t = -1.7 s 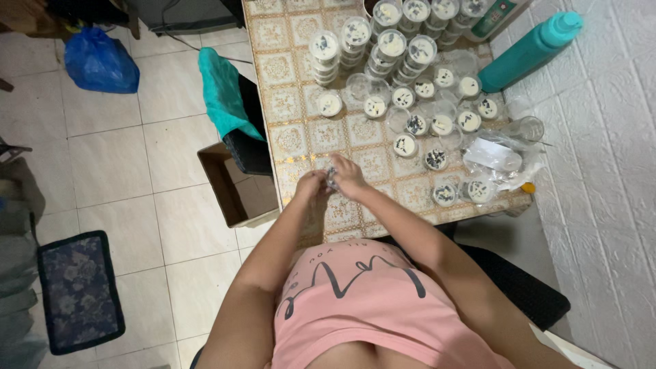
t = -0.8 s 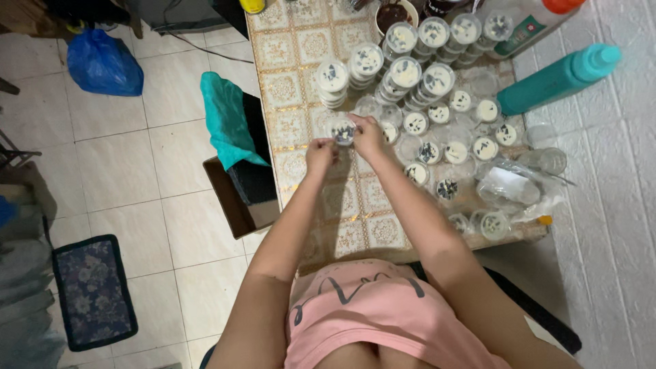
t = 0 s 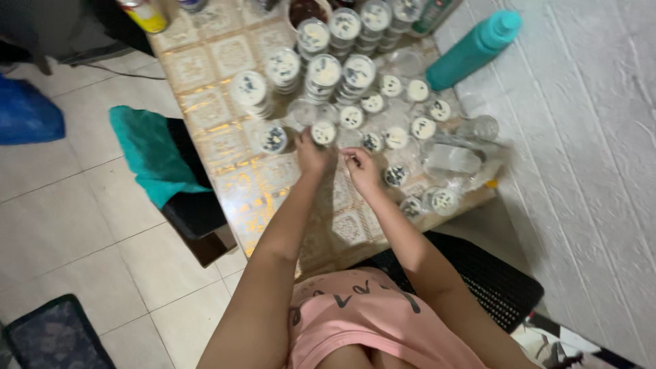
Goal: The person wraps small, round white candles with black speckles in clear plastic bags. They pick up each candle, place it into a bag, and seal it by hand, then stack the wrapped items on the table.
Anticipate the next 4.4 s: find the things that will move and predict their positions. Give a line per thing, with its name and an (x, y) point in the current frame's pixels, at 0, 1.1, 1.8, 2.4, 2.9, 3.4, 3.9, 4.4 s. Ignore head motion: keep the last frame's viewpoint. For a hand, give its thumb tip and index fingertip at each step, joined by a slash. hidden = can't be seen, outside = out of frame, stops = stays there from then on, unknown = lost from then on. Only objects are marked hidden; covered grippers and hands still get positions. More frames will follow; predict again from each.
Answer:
white candle cup with few speckles: (323, 133) (314, 227) (312, 225) (310, 225) (310, 222) (318, 225) (306, 190) (286, 130)
left hand: (333, 145)/(308, 129) (308, 227)/(302, 197) (304, 211)/(310, 206) (306, 211)/(308, 207) (307, 207)/(306, 203) (302, 205)/(296, 195) (294, 185)/(292, 179) (275, 134)/(264, 116)
right hand: (347, 157)/(343, 153) (329, 185)/(318, 182) (312, 219)/(308, 196) (313, 223)/(305, 202) (310, 224)/(304, 205) (326, 215)/(322, 202) (320, 181)/(319, 181) (300, 131)/(302, 128)

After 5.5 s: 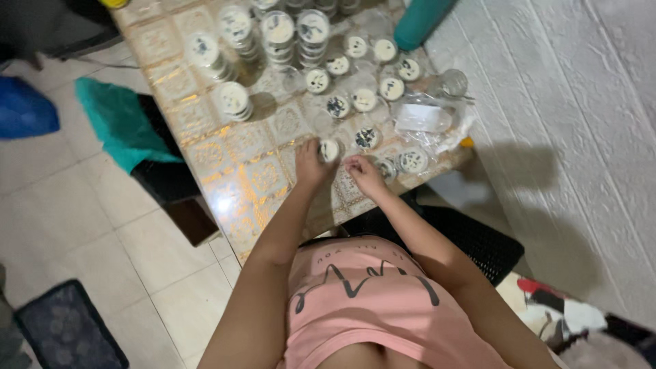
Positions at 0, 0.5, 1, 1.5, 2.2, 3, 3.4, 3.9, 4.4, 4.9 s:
white speckled candle cup: (328, 151) (296, 179) (286, 180) (286, 182) (288, 180) (244, 107) (224, 89) (219, 90) stops
white candle cup with dense black speckles: (337, 106) (337, 106) (337, 106) (337, 106) (337, 106) (337, 106) (337, 106) (337, 106) (332, 112) (298, 179)
left hand: (336, 160)/(320, 141) (296, 188)/(282, 161) (287, 182)/(285, 170) (289, 181)/(290, 173) (292, 177)/(291, 172) (247, 141)/(235, 128) (249, 145)/(252, 147) (331, 139)/(312, 115) (339, 130)/(326, 108) (304, 192)/(293, 163)
right hand: (348, 168)/(348, 163) (325, 144)/(314, 143) (293, 179)/(289, 161) (292, 190)/(284, 167) (293, 190)/(282, 172) (266, 100)/(262, 98) (242, 80)/(237, 77) (351, 138)/(346, 128) (352, 167)/(346, 161) (341, 145)/(336, 147)

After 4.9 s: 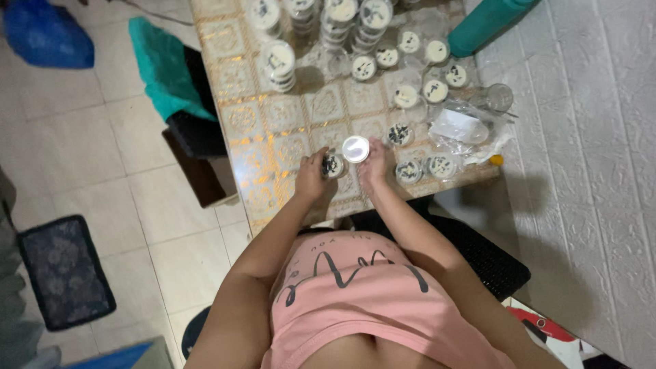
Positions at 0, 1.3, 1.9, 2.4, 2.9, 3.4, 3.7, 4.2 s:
white candle cup with dense black speckles: (332, 164) (318, 162) (315, 158) (278, 123) (276, 116) stops
white speckled candle cup: (363, 68) (363, 68) (363, 68) (363, 68) (359, 68) (358, 96) (345, 149) (347, 157)
left hand: (331, 178)/(326, 148) (312, 163)/(314, 158) (310, 158)/(309, 153) (271, 130)/(271, 125) (304, 149)/(301, 146) (324, 142)/(324, 135) (318, 158)/(319, 142) (343, 167)/(342, 146)
right hand: (375, 140)/(369, 140) (316, 173)/(311, 152) (318, 173)/(305, 154) (352, 100)/(354, 88) (346, 83)/(367, 64) (347, 108)/(369, 93) (338, 160)/(355, 140) (359, 156)/(353, 147)

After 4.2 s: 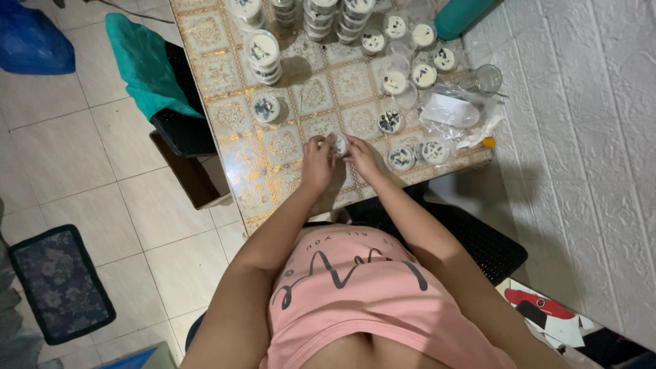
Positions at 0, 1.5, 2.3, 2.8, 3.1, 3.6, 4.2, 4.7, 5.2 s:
white speckled candle cup: (338, 147) (323, 147) (278, 106) (278, 112) (268, 110) (268, 110) (268, 110) (268, 110) hidden
white speckled candle cup: (401, 158) (401, 158) (401, 158) (401, 158) (401, 158) (410, 164) (389, 162) (344, 154) (275, 116)
white speckled candle cup: (434, 152) (434, 152) (434, 152) (434, 152) (434, 152) (434, 152) (424, 155) (352, 165) (312, 140)
left hand: (334, 157)/(333, 135) (320, 148)/(318, 145) (265, 111)/(258, 90) (288, 129)/(281, 116) (377, 172)/(375, 149) (408, 182)/(410, 149) (387, 181)/(386, 144) (348, 170)/(336, 135) (289, 132)/(262, 104)
right hand: (351, 145)/(345, 137) (329, 150)/(323, 127) (289, 112)/(289, 115) (311, 128)/(311, 131) (377, 160)/(376, 158) (414, 188)/(415, 187) (431, 158)/(436, 155) (362, 146)/(344, 149) (317, 137)/(313, 131)

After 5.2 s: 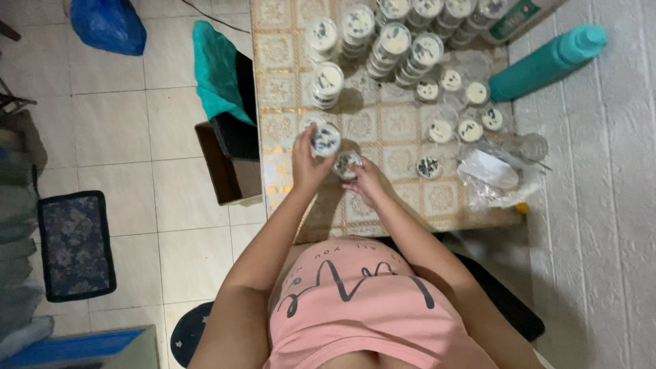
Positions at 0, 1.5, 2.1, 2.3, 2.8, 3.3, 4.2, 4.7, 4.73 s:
white speckled candle cup: (325, 139) (352, 119) (357, 81) (359, 70) stops
white speckled candle cup: (347, 165) (346, 171) (346, 171) (346, 170) (358, 147) (370, 126) stops
left hand: (332, 155)/(314, 125) (333, 121)/(350, 121) (350, 117)/(355, 117) (349, 156)/(343, 140) (360, 160)/(353, 131) (401, 179)/(402, 164) (408, 163)/(412, 160) stops
right hand: (354, 163)/(350, 157) (371, 130)/(372, 127) (370, 93)/(371, 91) (369, 93)/(370, 92) (404, 175)/(406, 168) (452, 161)/(451, 156) (429, 172)/(433, 156) (420, 169)/(427, 151) (420, 170)/(427, 151)

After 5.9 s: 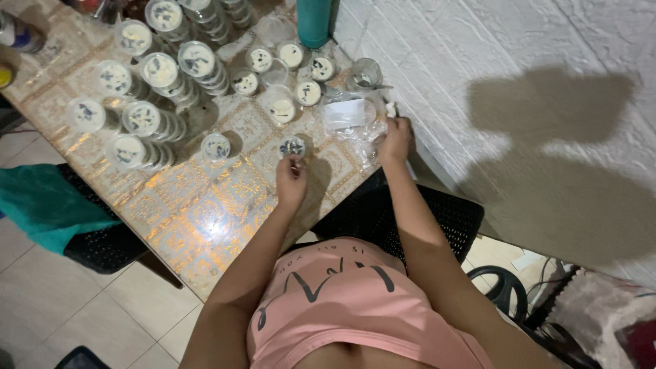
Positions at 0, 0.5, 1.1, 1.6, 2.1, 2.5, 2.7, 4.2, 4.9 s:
white speckled candle cup: (216, 147) (215, 143) (207, 193) (200, 202) (205, 203) (207, 206) (207, 208) (205, 211) (245, 141)
crumpled white tissue: (391, 115) (305, 118) (219, 110) (202, 113) (216, 132) (217, 171) (219, 185) (194, 146) (302, 168)
left hand: (304, 165)/(300, 158) (232, 148)/(193, 142) (211, 198)/(180, 183) (202, 207)/(169, 191) (205, 209)/(176, 191) (209, 214)/(178, 198) (209, 217)/(177, 202) (209, 222)/(177, 206) (251, 153)/(227, 131)
right hand: (387, 135)/(388, 119) (315, 134)/(306, 122) (228, 120)/(215, 114) (206, 113)/(200, 108) (216, 141)/(201, 138) (224, 182)/(208, 181) (224, 197)/(213, 196) (197, 155)/(197, 152) (310, 171)/(303, 169)

